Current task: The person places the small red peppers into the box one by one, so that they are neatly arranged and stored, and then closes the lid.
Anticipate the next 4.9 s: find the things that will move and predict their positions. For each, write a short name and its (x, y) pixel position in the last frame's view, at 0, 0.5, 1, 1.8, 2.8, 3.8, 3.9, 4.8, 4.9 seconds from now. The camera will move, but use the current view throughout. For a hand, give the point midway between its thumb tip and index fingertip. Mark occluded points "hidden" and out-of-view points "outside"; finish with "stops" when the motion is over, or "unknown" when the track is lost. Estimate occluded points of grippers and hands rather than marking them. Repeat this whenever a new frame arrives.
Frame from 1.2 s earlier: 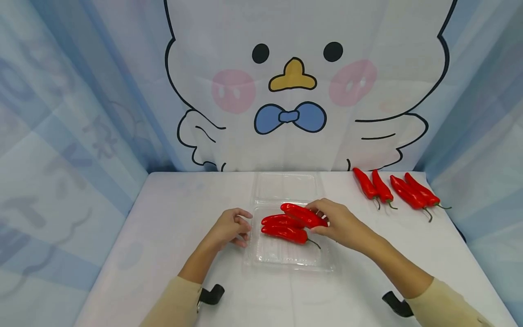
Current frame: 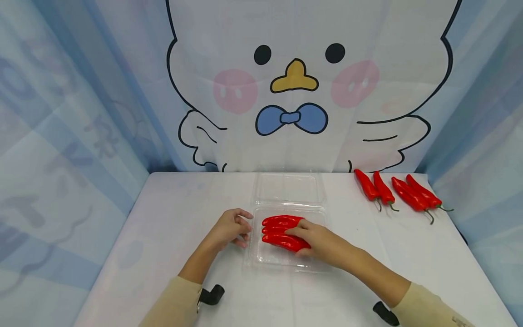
right hand: (292, 245) (292, 249) (293, 249) (295, 249) (306, 237) (348, 208) (351, 204) (359, 182) (360, 182)

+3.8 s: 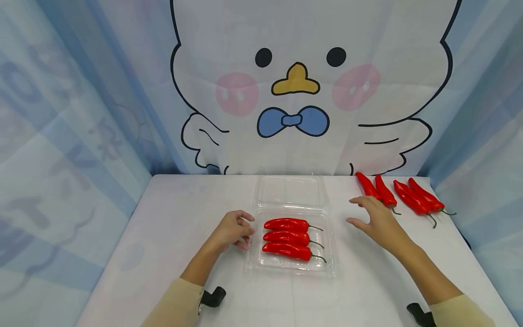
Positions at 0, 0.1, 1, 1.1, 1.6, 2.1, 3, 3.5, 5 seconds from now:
small red pepper: (368, 186) (368, 186) (368, 186) (368, 186) (366, 185) (363, 188) (361, 187) (360, 187) (348, 196)
right hand: (350, 211) (352, 206) (361, 185) (361, 184) (364, 190) (363, 192) (363, 193) (363, 191) (352, 202)

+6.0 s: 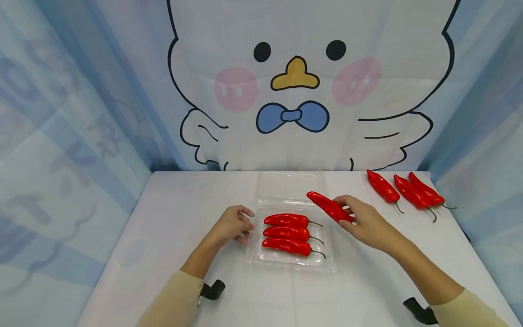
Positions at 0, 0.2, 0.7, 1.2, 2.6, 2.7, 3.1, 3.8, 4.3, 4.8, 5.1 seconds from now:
small red pepper: (329, 207) (323, 210) (304, 222) (295, 241) (286, 256) (286, 256) (286, 256) (285, 257) (287, 256) (286, 256) (282, 256)
right hand: (336, 212) (331, 216) (313, 227) (302, 242) (296, 257) stops

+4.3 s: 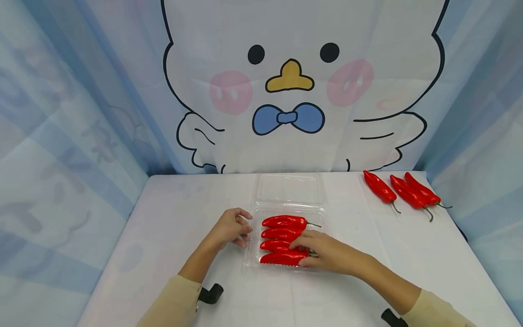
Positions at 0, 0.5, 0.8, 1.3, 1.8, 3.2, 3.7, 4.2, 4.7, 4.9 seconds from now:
right hand: (295, 257) (293, 257) (290, 258) (290, 258) (292, 256) (340, 197) (361, 184) (377, 182) (381, 185) (381, 186)

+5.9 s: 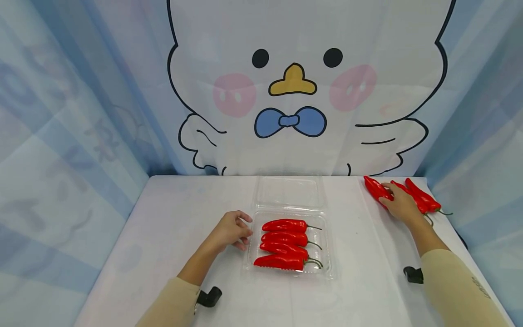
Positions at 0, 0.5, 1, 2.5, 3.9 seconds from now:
small red pepper: (378, 191) (376, 192) (371, 192) (336, 196) (295, 214)
right hand: (382, 193) (379, 193) (374, 194) (341, 198) (300, 215)

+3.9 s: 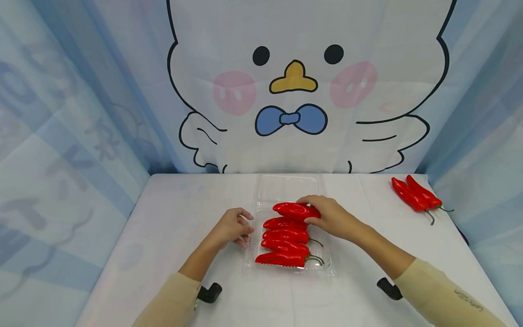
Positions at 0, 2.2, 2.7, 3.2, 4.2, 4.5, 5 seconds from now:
small red pepper: (296, 212) (283, 219) stops
right hand: (302, 213) (290, 220) (289, 221) (292, 219) (325, 206) (342, 199) (370, 190)

